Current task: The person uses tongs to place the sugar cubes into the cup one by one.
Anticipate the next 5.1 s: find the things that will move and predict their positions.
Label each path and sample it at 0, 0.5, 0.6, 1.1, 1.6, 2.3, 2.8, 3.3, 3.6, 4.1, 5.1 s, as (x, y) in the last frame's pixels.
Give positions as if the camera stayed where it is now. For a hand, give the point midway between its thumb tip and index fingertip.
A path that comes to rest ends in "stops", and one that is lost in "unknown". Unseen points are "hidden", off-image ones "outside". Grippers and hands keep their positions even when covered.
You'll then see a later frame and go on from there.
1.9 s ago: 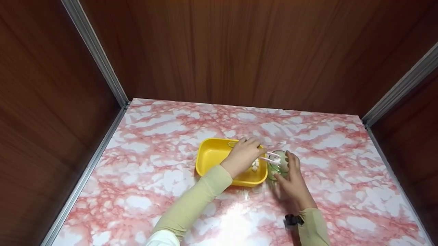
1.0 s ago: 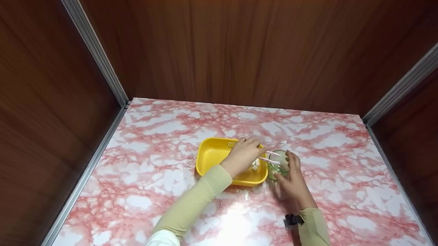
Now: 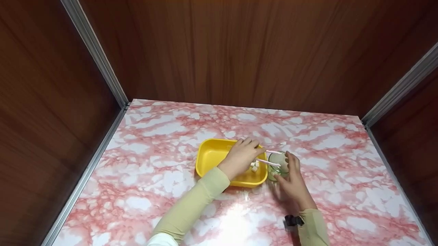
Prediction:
pink-tipped tongs: (264, 156) (262, 155) (261, 154) (258, 153) (256, 153) (250, 153) (246, 154) (242, 154) (239, 153) (235, 154) (232, 155)
left hand: (262, 153) (261, 151) (261, 150) (258, 150) (255, 150) (251, 151) (247, 151) (244, 152) (242, 152) (237, 153) (233, 152)

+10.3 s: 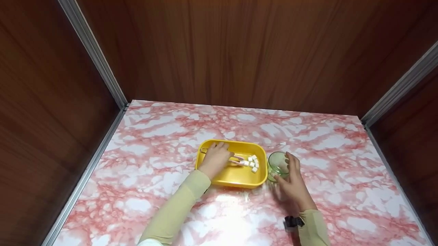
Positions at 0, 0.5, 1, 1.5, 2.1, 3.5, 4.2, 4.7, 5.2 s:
pink-tipped tongs: (231, 158) (230, 156) (230, 155) (231, 152) (238, 149) (260, 153) (263, 158) stops
white sugar cube: (242, 162) (241, 160) (242, 159) (245, 156) (251, 152) (274, 157) (277, 162) (276, 161) (281, 170)
left hand: (233, 154) (232, 153) (232, 152) (233, 150) (238, 147) (259, 150) (262, 157) stops

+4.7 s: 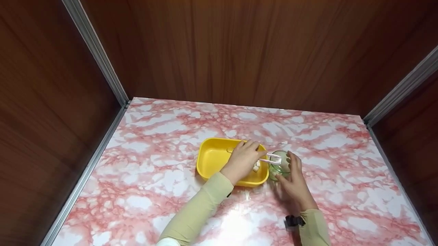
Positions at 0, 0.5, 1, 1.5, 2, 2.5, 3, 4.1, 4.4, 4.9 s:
pink-tipped tongs: (264, 156) (264, 157) (264, 157) (261, 154) (254, 153) (249, 152) (242, 154) (236, 158) stops
white sugar cube: (278, 161) (283, 169) (283, 169) (283, 169) (283, 169) (283, 169) (283, 169) hidden hidden hidden
left hand: (264, 156) (264, 156) (263, 154) (261, 151) (256, 150) (252, 150) (246, 152) (238, 155) stops

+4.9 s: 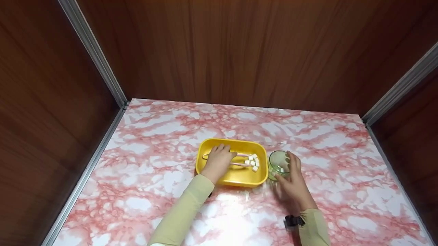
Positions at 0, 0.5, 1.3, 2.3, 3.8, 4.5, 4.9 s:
pink-tipped tongs: (234, 159) (235, 160) (236, 161) (236, 163) (238, 156) (241, 154) (242, 153)
white sugar cube: (247, 162) (247, 162) (247, 162) (248, 165) (251, 157) (254, 155) (256, 153)

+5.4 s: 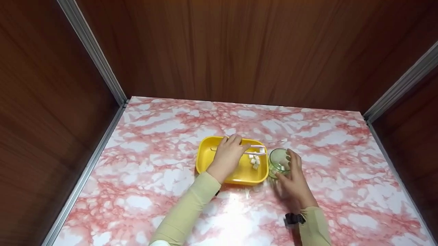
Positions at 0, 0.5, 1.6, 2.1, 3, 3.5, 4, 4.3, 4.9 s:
pink-tipped tongs: (248, 150) (257, 151) (265, 158) (265, 158) (265, 157) (261, 156) (254, 152) (250, 153) (245, 156)
white sugar cube: (262, 150) (271, 152) (279, 160) (279, 161) (278, 165) stops
left hand: (247, 147) (254, 149) (265, 156) (265, 156) (265, 156) (261, 154) (255, 151) (253, 150) (246, 153)

